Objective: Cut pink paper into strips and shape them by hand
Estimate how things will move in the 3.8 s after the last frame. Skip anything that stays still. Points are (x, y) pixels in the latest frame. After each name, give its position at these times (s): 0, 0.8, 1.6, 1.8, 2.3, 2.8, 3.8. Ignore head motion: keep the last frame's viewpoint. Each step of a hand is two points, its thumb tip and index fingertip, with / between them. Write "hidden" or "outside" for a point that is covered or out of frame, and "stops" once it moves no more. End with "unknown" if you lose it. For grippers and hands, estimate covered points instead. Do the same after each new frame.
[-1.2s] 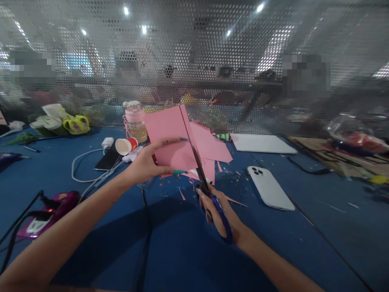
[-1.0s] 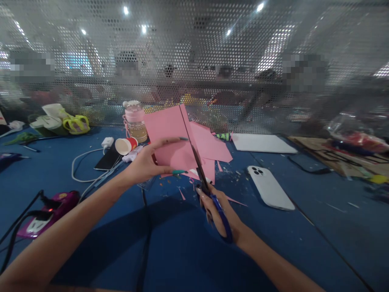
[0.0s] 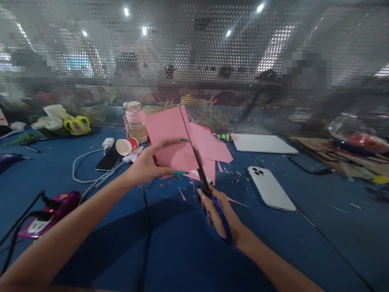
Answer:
pink paper sheet with a drawn line: (170, 137) (172, 139) (173, 140) (173, 140) (173, 140) (173, 140) (179, 149)
left hand: (181, 171)/(183, 140) (181, 174)/(185, 142) (182, 174)/(185, 142) (182, 174)/(185, 142) (181, 174)/(185, 142) (182, 175)/(184, 142) (184, 180)/(189, 145)

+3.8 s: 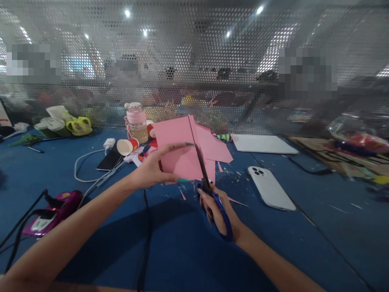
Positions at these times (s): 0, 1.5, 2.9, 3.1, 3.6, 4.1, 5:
left hand: (184, 179)/(189, 145) (186, 184)/(190, 153) (188, 183)/(189, 155) stops

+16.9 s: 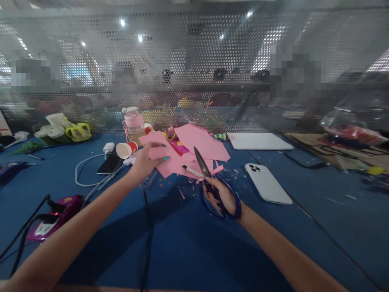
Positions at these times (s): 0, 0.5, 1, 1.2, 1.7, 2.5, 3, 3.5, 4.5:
pink paper sheet with a drawn line: (162, 152) (162, 163) (157, 162) stops
blue-handled scissors: (211, 182) (233, 171) (222, 167) (217, 167) stops
long pink paper strip: (216, 170) (216, 170) (216, 170) (217, 188) (215, 191) (208, 198) (190, 198) (182, 186) (178, 182)
left hand: (168, 156)/(162, 145) (162, 161)/(160, 144) (176, 179)/(182, 169) (175, 177)/(180, 167) (174, 182)/(180, 174) (177, 190)/(179, 170) (179, 178)/(181, 170) (175, 173)/(171, 169) (175, 174)/(167, 169)
right hand: (201, 175)/(204, 191) (219, 165)/(227, 176) (224, 161)/(229, 157) (214, 187)/(224, 180) (206, 185)/(207, 191) (203, 178)/(214, 181) (178, 186)/(192, 183) (176, 184)/(180, 181) (181, 176)/(178, 183)

